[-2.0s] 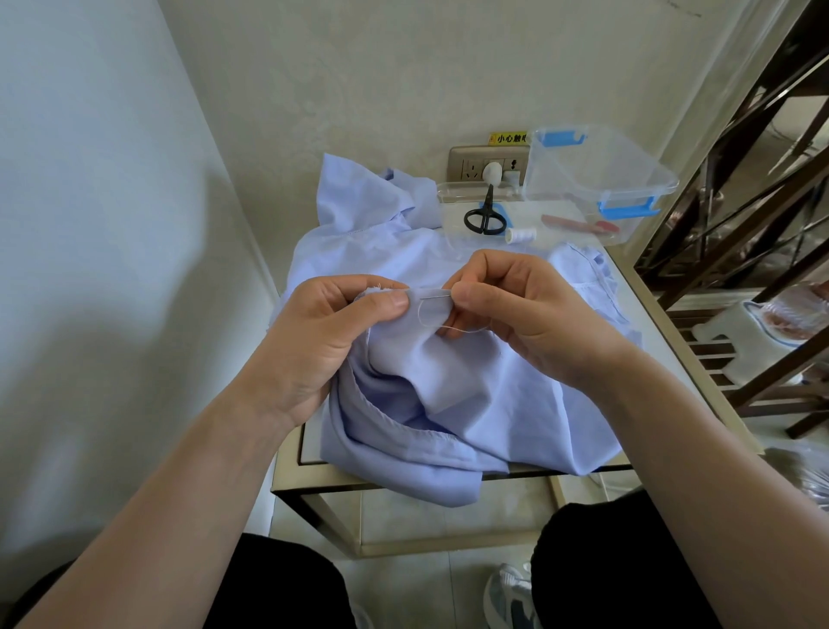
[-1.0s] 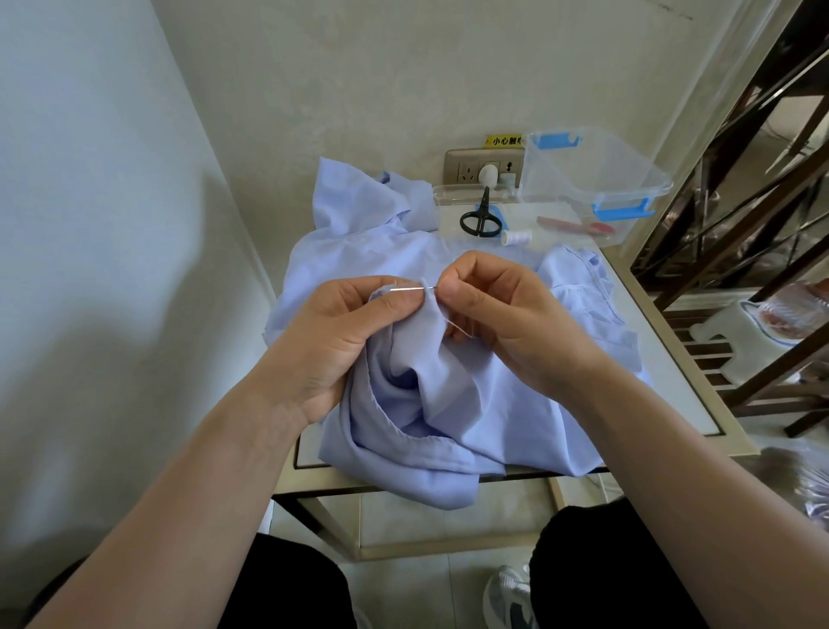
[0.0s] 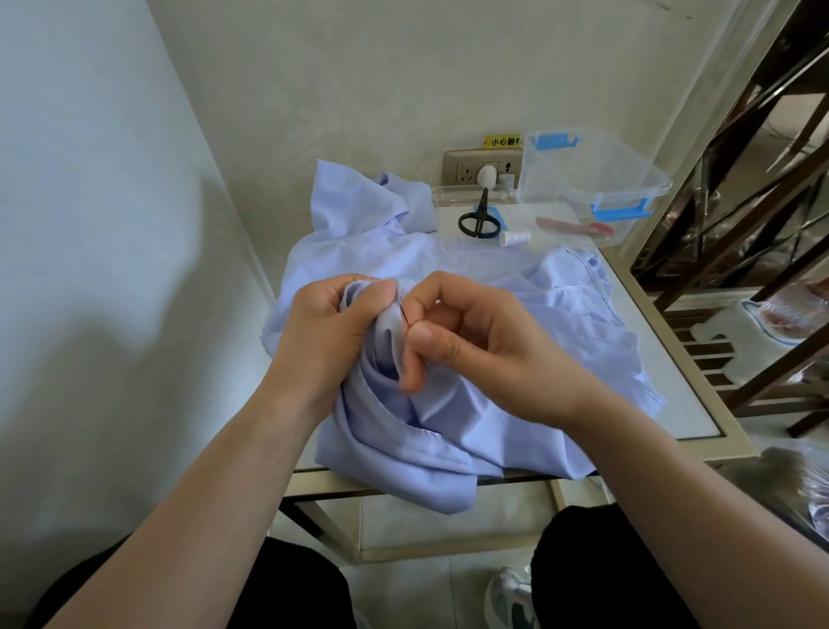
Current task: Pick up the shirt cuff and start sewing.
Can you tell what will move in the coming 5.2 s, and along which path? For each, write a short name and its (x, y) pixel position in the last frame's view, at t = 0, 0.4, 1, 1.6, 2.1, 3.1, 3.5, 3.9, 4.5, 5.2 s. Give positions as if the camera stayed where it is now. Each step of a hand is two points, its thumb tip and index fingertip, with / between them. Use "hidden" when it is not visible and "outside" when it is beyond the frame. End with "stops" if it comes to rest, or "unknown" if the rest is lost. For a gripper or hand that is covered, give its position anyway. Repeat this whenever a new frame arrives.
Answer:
sewing needle with white thread: (405, 320) (449, 281) (447, 280) (431, 284) (437, 305) (437, 308) (438, 295) (436, 298) (435, 297) (412, 294)
left hand: (398, 281)/(378, 318) (399, 274)/(397, 302) (405, 276)/(405, 302) (414, 292)/(407, 317) (408, 297)/(404, 312) (416, 300)/(410, 312) (413, 300)/(414, 309) (415, 311)/(403, 322) (430, 310)/(440, 316) (433, 310)/(425, 326)
right hand: (411, 328)/(411, 336) (434, 301)/(443, 304) (427, 314)/(433, 317) (454, 296)/(456, 310) (458, 313)/(459, 320) (452, 311)/(460, 318) (459, 295)/(462, 305) (450, 299)/(453, 311) (449, 301)/(449, 317) (435, 301)/(444, 308)

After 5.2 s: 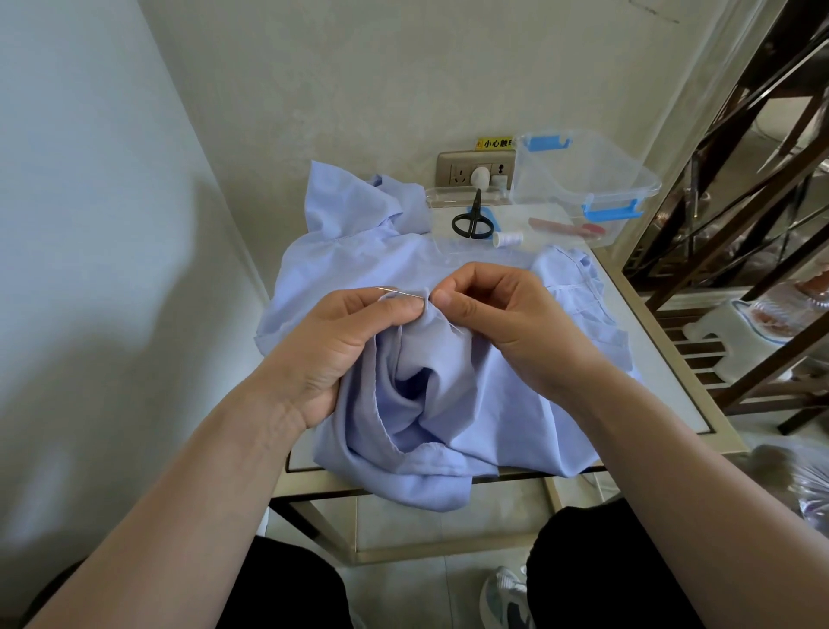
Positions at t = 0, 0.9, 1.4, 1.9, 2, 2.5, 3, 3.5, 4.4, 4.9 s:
sewing needle with white thread: (404, 293) (487, 246) (459, 260) (436, 271) (443, 260) (437, 241) (430, 291) (434, 297) (431, 295) (430, 291)
left hand: (425, 309)/(418, 325) (403, 283)/(381, 319) (397, 277)/(392, 299) (395, 279)/(390, 298) (397, 282)/(389, 301) (408, 290)/(399, 307) (401, 292)/(404, 305) (398, 288)/(404, 304) (401, 288)/(402, 298) (405, 290)/(410, 310)
right hand: (427, 300)/(436, 307) (471, 268)/(477, 271) (462, 282)/(463, 293) (420, 298)/(423, 308) (449, 281)/(438, 285) (447, 262)/(459, 275) (454, 302)/(460, 311) (455, 306)/(467, 315) (446, 303)/(457, 310) (451, 297)/(457, 308)

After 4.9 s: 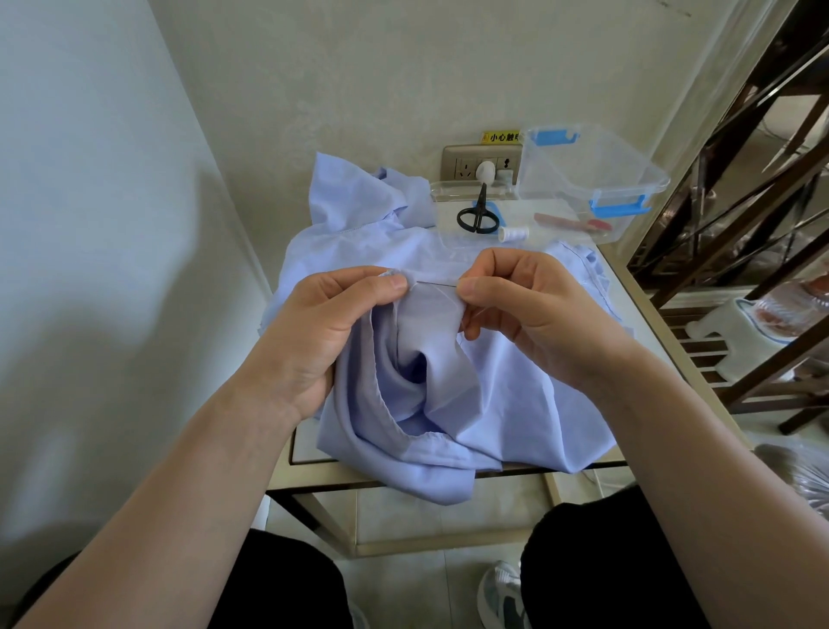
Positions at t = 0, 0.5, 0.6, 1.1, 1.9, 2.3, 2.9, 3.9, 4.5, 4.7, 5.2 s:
light blue shirt: (442, 354) (441, 355) (441, 355) (441, 355) (441, 355) (442, 355) (443, 386) (442, 356) stops
sewing needle with white thread: (438, 284) (436, 290) (436, 291) (434, 289) (408, 274) (405, 280) (419, 296) (468, 262) (481, 220) (468, 237) (433, 280)
left hand: (413, 282)/(419, 303) (408, 289)/(414, 311) (419, 294)/(419, 315) (412, 283)/(429, 303) (422, 287)/(415, 308) (434, 298)/(423, 317) (397, 289)/(399, 302) (405, 278)/(401, 295) (401, 273)/(401, 289) (400, 277)/(408, 288) (406, 274)/(418, 287)
right hand: (458, 291)/(464, 302) (452, 298)/(463, 304) (449, 298)/(459, 308) (442, 283)/(446, 307) (432, 286)/(435, 273) (420, 288)/(416, 287) (419, 302)/(414, 314) (424, 303)/(434, 315) (487, 255)/(446, 234) (465, 249)/(458, 251) (451, 286)/(455, 297)

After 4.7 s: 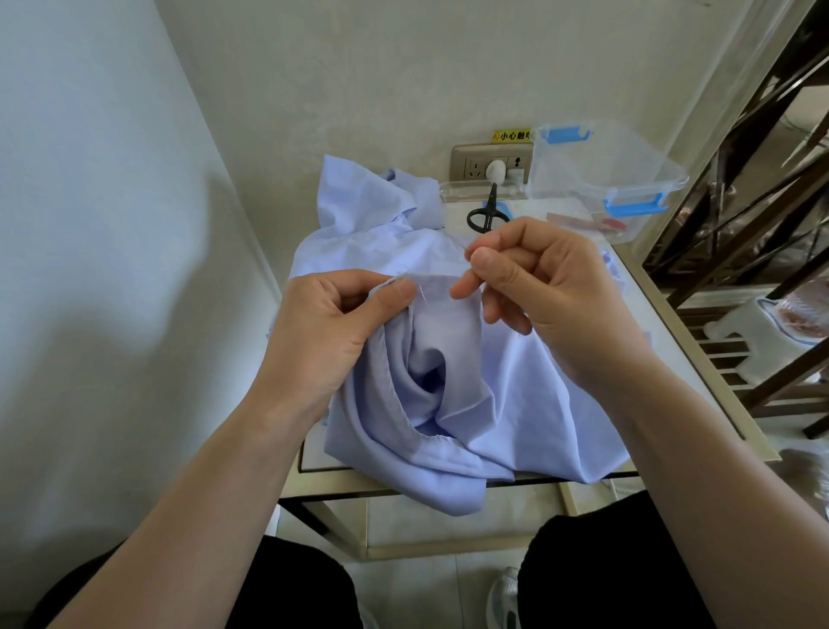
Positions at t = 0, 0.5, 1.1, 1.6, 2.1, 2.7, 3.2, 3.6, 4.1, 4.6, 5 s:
sewing needle with white thread: (479, 241) (443, 286) (445, 290) (441, 291) (429, 287) (428, 265) (439, 294) (503, 240) (470, 293) (496, 259) (520, 228)
left hand: (409, 283)/(417, 295) (415, 281)/(427, 294) (418, 281)/(416, 289) (419, 283)/(409, 285) (416, 286)/(411, 289) (413, 283)/(416, 283) (419, 300)/(427, 305) (411, 305)/(434, 316) (410, 311)/(438, 321) (399, 307)/(429, 320) (403, 302)/(425, 315)
right hand: (476, 254)/(469, 256) (461, 292)/(465, 303) (462, 293)/(472, 304) (458, 293)/(474, 305) (436, 291)/(450, 306) (439, 293)/(448, 303) (443, 287)/(442, 300) (496, 245)/(500, 253) (450, 330)/(456, 334) (484, 271)/(547, 293) (462, 315)/(523, 280)

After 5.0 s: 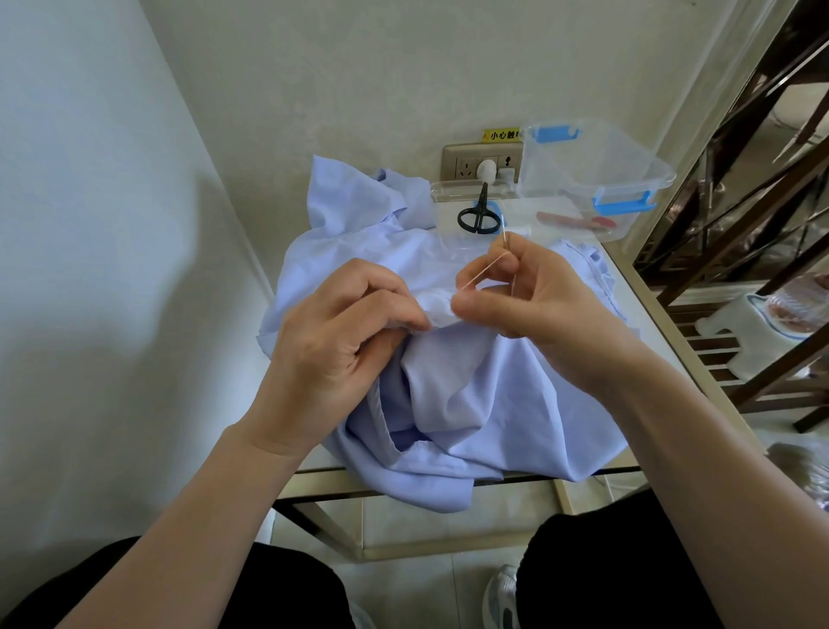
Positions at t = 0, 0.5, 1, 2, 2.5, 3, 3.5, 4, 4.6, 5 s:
sewing needle with white thread: (504, 227) (486, 248) (485, 252) (496, 244) (488, 243) (505, 238) hidden hidden hidden hidden
left hand: (390, 301)/(412, 314) (415, 311)/(414, 313) (411, 317)/(410, 307) (424, 309)/(423, 300) (421, 307)/(423, 298) (431, 307)/(424, 310) (410, 304)/(414, 305) (420, 310)/(423, 312) (433, 317)/(432, 316) (395, 304)/(400, 309)
right hand: (447, 314)/(509, 279) (437, 343)/(492, 285) (438, 332)/(493, 292) (460, 318)/(496, 284) (433, 316)/(497, 290) (445, 306)/(506, 283) (506, 269)/(538, 311) (477, 275)/(457, 243) (480, 279)/(469, 304) (512, 262)/(516, 291)

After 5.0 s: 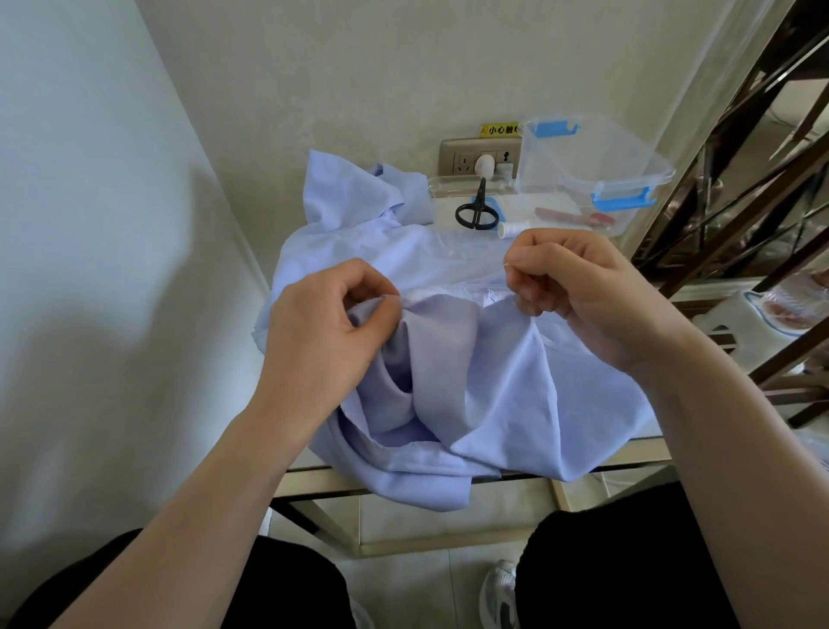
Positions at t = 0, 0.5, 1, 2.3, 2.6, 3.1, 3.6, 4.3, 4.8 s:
light blue shirt: (440, 358) (441, 360) (443, 361) (444, 364) (442, 365) (442, 365) (443, 367) (445, 373) (449, 378)
sewing needle with white thread: hidden (497, 261) (528, 252) (481, 241) (473, 216) (453, 228) (456, 239) hidden hidden
left hand: (392, 301)/(397, 305) (385, 311)/(400, 313) (387, 319)/(403, 322) (413, 326)/(417, 326) (422, 318)/(426, 319) (414, 325)/(421, 324) (428, 338)/(419, 338) (430, 338)/(411, 357) (423, 329)/(423, 357)
right hand: (511, 259)/(515, 288) (508, 242)/(517, 286) (584, 190)/(577, 206) (486, 262)/(474, 273) (469, 258)/(463, 266) (452, 267)/(450, 279) (463, 274)/(452, 290) (476, 374)/(450, 369) (478, 373)/(450, 368)

